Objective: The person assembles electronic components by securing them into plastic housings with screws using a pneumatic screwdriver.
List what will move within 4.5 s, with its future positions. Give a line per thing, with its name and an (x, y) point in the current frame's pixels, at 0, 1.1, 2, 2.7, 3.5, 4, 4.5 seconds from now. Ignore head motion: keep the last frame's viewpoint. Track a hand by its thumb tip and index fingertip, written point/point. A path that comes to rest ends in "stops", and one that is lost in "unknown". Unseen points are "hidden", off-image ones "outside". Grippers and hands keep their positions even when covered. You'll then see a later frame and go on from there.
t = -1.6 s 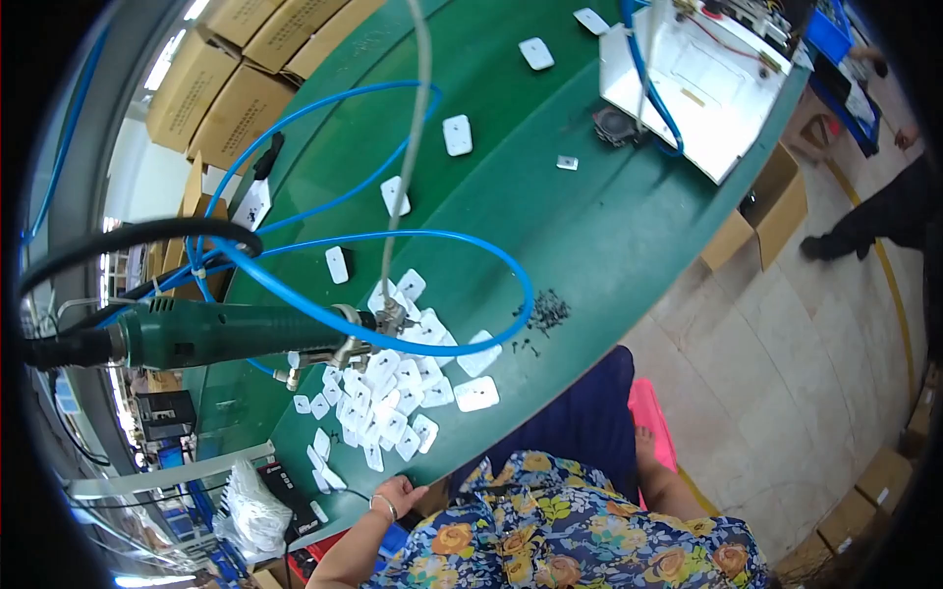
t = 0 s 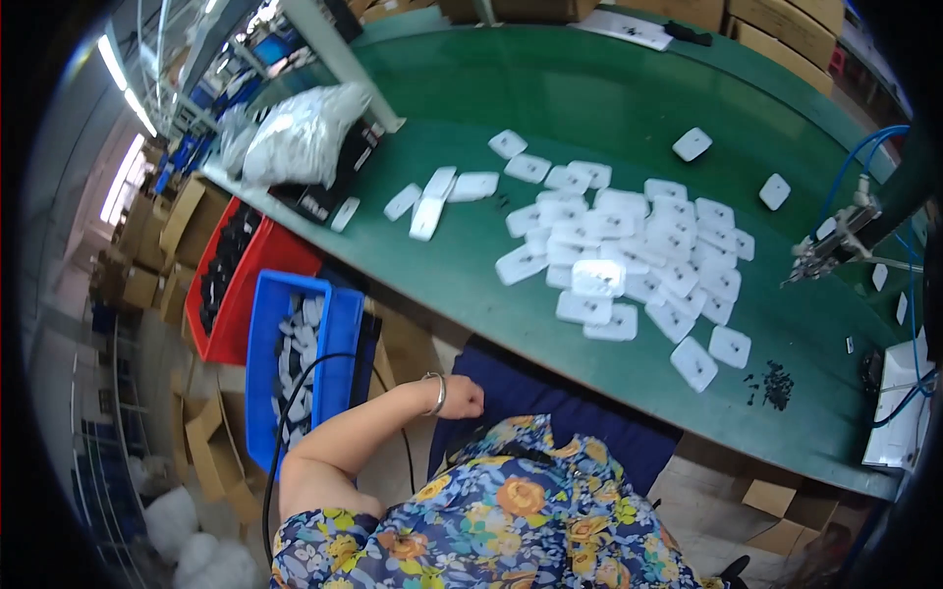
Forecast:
thin white plastic cover: (427, 216) (427, 216) (412, 214) (493, 258) (568, 302) (662, 352) (588, 286)
left hand: (490, 421)/(476, 419) (400, 482)/(403, 477) (422, 235)/(408, 210) (462, 262)/(511, 252) (551, 288)/(605, 297) (653, 343)/(689, 347) (553, 277)/(552, 294)
right hand: outside (675, 510)/(676, 504) (646, 481)/(645, 482) (742, 398)/(745, 398) (745, 381)/(749, 379) (787, 495)/(801, 498) (774, 502)/(789, 503)

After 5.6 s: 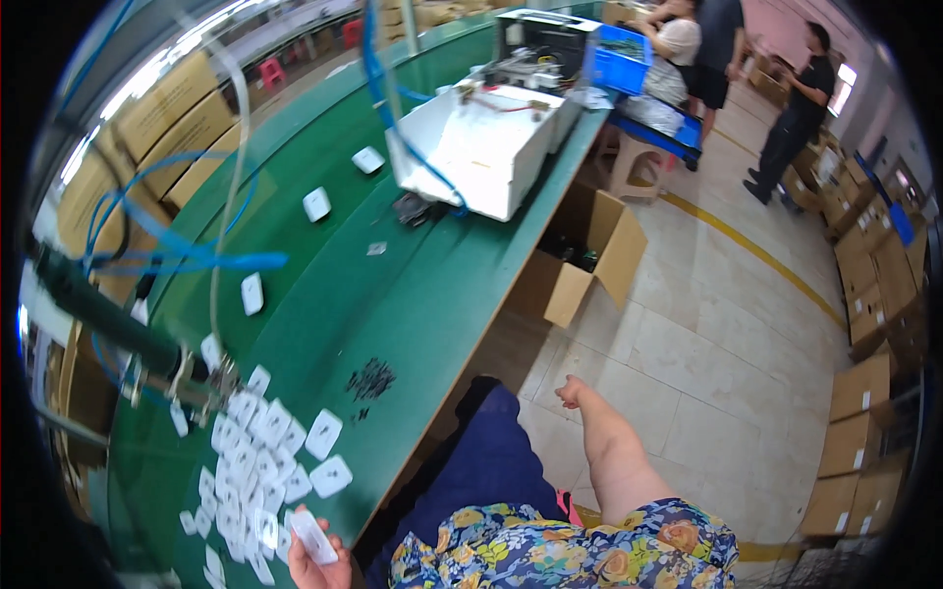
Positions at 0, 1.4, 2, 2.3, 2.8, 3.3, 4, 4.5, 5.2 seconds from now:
green pneumatic screwdriver: (118, 328) (118, 328) (118, 328) (118, 328) (118, 328) (118, 328) (118, 328) (118, 328) (143, 296)
thin white plastic cover: (312, 536) (255, 580) (251, 565) (252, 570) stops
left hand: (305, 542)/(305, 509) (256, 578)/(243, 581) (261, 574)/(248, 572) (264, 571)/(247, 570) (267, 576)/(247, 571) (272, 578)/(256, 574) outside outside outside
right hand: (563, 392)/(573, 378) (578, 395)/(581, 392) (601, 315)/(611, 298) (597, 330)/(608, 312) (596, 351)/(604, 336) (566, 479)/(570, 476) (401, 487)/(408, 482) (351, 547)/(352, 540) (146, 225)/(149, 202)

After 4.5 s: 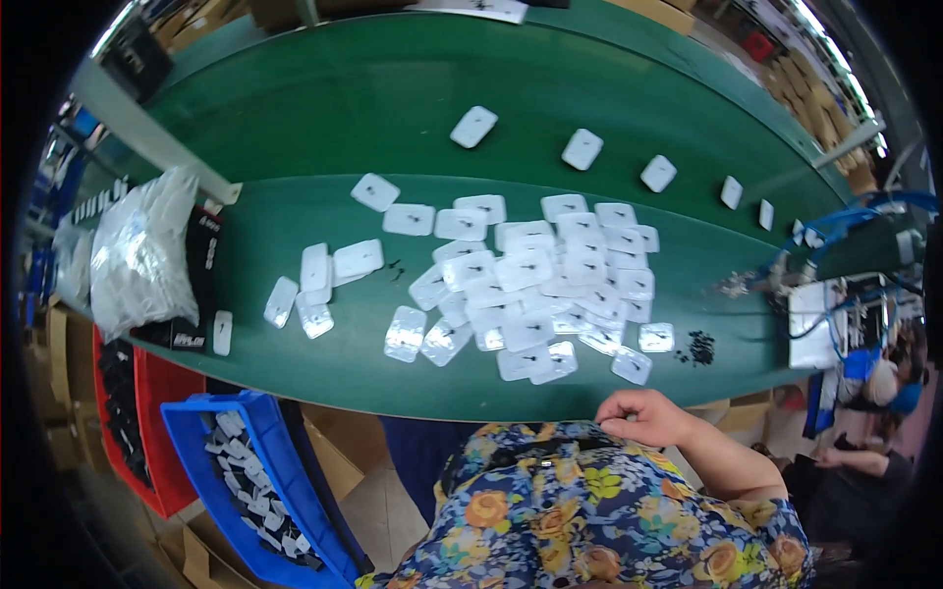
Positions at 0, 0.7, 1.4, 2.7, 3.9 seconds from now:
green pneumatic screwdriver: (840, 259) (851, 254) (849, 234) stops
black housing with white lid: (473, 127) (473, 127) (442, 131) (423, 110) (355, 143)
left hand: (416, 454)/(409, 455) (460, 456)/(455, 450) (437, 140)/(433, 114) (409, 123)/(405, 89) (339, 179)/(355, 156)
right hand: (613, 430)/(610, 422) (879, 252)/(873, 215) (871, 275)/(841, 187) (745, 490)/(760, 476) (756, 425)/(769, 421)

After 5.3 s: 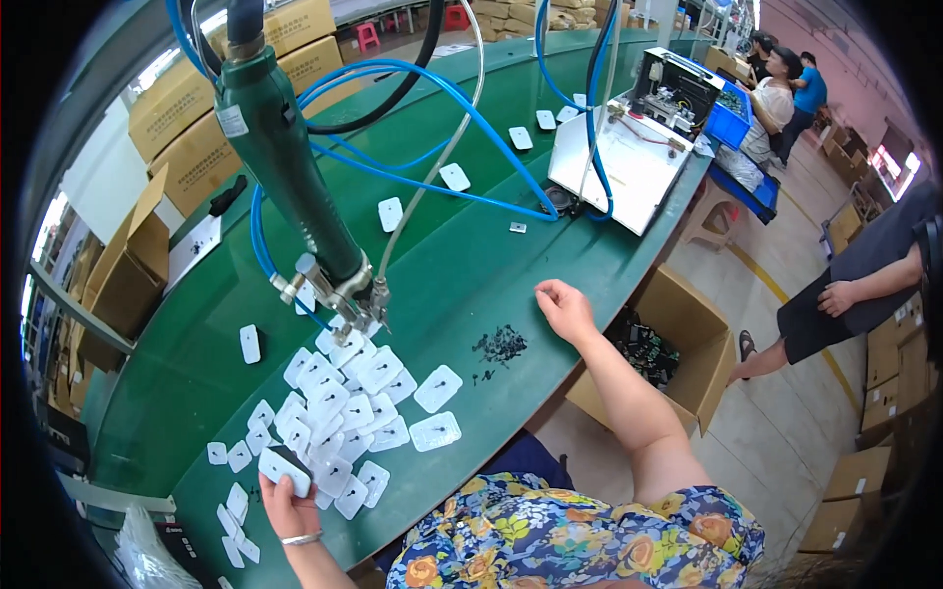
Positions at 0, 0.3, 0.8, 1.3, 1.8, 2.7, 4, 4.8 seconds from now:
green pneumatic screwdriver: (295, 184) (295, 184) (295, 184) (339, 202) (193, 412) hidden (202, 416) (189, 360)
black housing with white lid: (284, 470) (327, 486) (316, 486) (346, 473) (366, 463) (289, 556) (276, 567) (276, 567)
left hand: (291, 476)/(277, 453) (334, 498)/(318, 470) (322, 494)/(310, 467) (354, 474)/(332, 444) (377, 467)/(361, 437) (296, 556)/(270, 546) (383, 430)/(381, 424) (374, 439)/(368, 431)
right hand: (547, 297)/(548, 293) (550, 291)/(550, 287) (555, 286)/(554, 285) (385, 146)/(374, 120) (203, 335)/(180, 285) unknown

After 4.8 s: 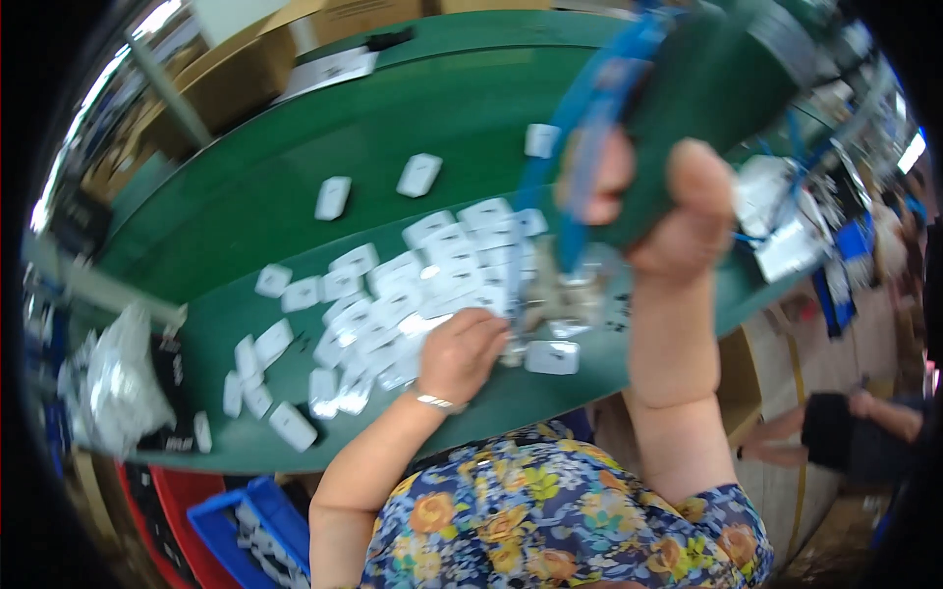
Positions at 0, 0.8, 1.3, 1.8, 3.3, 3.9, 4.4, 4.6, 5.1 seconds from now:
green pneumatic screwdriver: (663, 155) (670, 162) (675, 167) (679, 199) (685, 211) (696, 226) (678, 240) (674, 221) (674, 231)
black housing with white lid: (292, 427) (292, 427) (299, 428) (485, 369) (434, 340) (462, 331) (456, 330) (434, 323) (452, 331)
left hand: (510, 337)/(511, 326) (309, 431)/(276, 412) (318, 433)/(293, 413) (508, 369)/(503, 341) (475, 342)/(466, 317) (497, 331)/(490, 313) (500, 326)/(493, 309) (481, 325)/(471, 305) (502, 328)/(497, 313)

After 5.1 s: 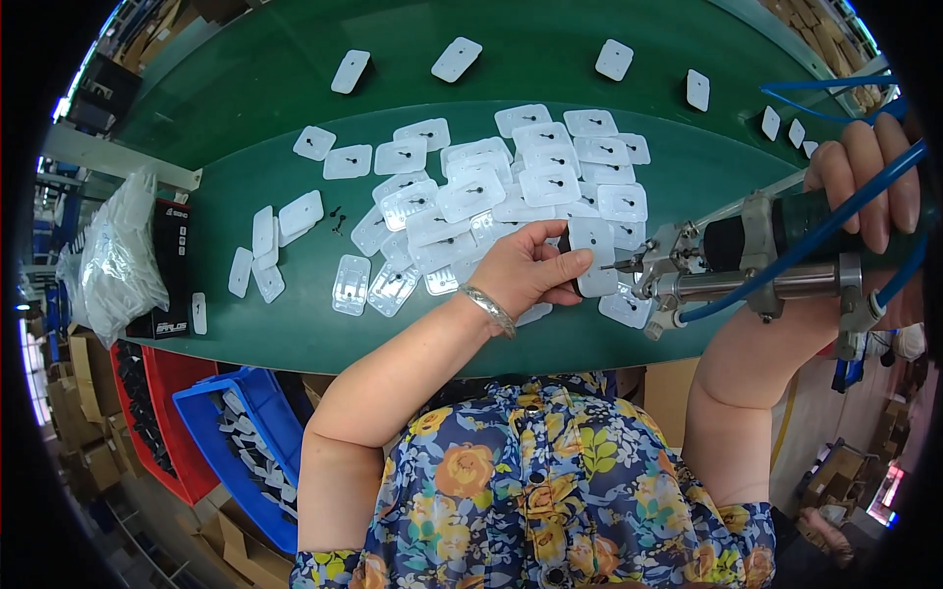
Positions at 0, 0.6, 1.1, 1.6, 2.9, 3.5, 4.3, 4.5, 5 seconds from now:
green pneumatic screwdriver: (810, 225) (805, 228) (835, 243) (808, 166) (829, 184) (814, 189) (815, 231) (813, 226) (812, 205)
black housing with white lid: (591, 256) (594, 258) (317, 113) hidden (247, 101) stops
black housing with white lid: (351, 72) (351, 72) (351, 72) (351, 72) (602, 256) (595, 248) (581, 241) (585, 239) (562, 219)
left hand: (593, 255)/(578, 233) (609, 251)/(590, 227) (347, 116)/(334, 96) (330, 80)/(315, 58) (609, 274)/(594, 249) (609, 271)/(594, 243) (578, 253)/(572, 230) (580, 248)/(573, 228) (565, 234)/(557, 213)

